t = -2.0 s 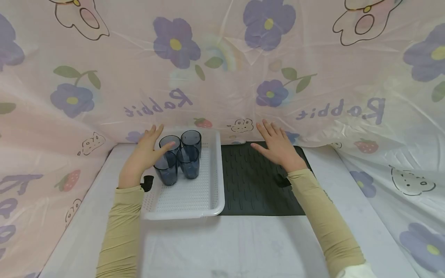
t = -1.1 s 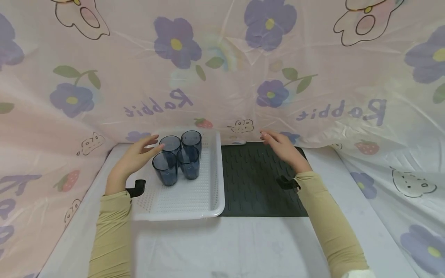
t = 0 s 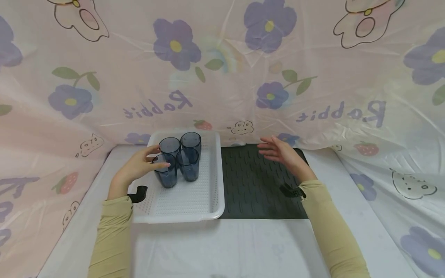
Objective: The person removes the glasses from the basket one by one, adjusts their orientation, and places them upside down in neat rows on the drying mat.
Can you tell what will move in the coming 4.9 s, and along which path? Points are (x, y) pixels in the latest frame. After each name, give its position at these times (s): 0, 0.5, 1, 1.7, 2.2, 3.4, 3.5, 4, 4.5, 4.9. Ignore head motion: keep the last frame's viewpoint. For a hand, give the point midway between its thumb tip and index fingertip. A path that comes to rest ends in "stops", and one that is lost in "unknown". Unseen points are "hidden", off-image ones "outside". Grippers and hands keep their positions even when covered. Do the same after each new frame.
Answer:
translucent blue glass: (165, 171) (165, 171) (165, 171) (165, 171) (165, 171) (171, 176) (171, 176) (173, 171) (182, 163) (193, 157)
left hand: (164, 153) (163, 162) (163, 162) (164, 164) (165, 165) (171, 170) (172, 170) (172, 166) (178, 160) (186, 154)

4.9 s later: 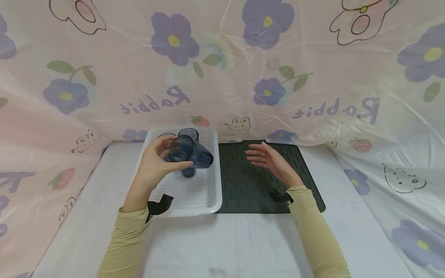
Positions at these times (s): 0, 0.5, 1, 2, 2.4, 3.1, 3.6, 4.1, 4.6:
translucent blue glass: (191, 153) (204, 147) (215, 144) (225, 145) stops
left hand: (185, 150) (196, 144) (208, 140) (219, 142) (219, 143) (216, 144) (214, 147) stops
right hand: (258, 144) (253, 144) (248, 143) (246, 143) (244, 144) (243, 146) (243, 145) (243, 143) (244, 140)

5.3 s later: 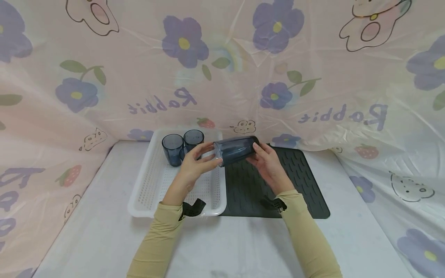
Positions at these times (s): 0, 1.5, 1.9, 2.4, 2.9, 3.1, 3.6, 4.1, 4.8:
translucent blue glass: (236, 151) (267, 161) (275, 162) (287, 163) (296, 162) (299, 162) (304, 162) (307, 163) (309, 164)
left hand: (217, 152) (182, 152) (180, 152) (181, 152) (183, 153) (184, 154) (186, 156) stops
right hand: (254, 142) (286, 150) (291, 152) (301, 153) (308, 152) (310, 151) (315, 153) (318, 153) (319, 152)

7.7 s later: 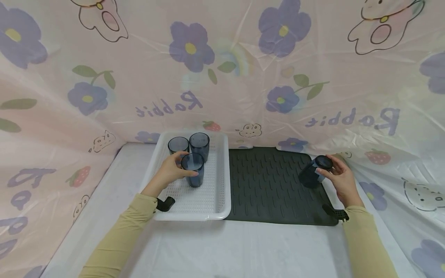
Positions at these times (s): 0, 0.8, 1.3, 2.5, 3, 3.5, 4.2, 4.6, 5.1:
translucent blue glass: (194, 169) (194, 169) (191, 168) (190, 160) (190, 157) (192, 156) (197, 154) (202, 153) (206, 150)
left hand: (194, 163) (194, 162) (190, 162) (183, 154) (181, 152) (181, 150) (183, 148) (187, 149) (191, 147)

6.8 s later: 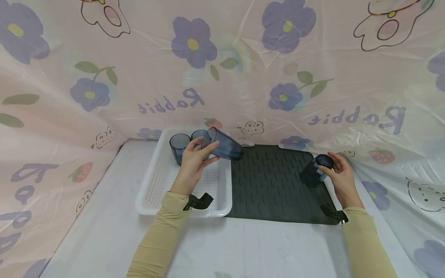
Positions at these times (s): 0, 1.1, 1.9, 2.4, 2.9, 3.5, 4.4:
translucent blue glass: (223, 145) (233, 146) (238, 149) (243, 151) (246, 153) (245, 154) (254, 155)
left hand: (210, 140) (219, 141) (225, 143) (231, 145) (233, 147) (233, 148) (237, 156)
right hand: (327, 158) (320, 144) (285, 155) (274, 159) (266, 160) (263, 159) (275, 151)

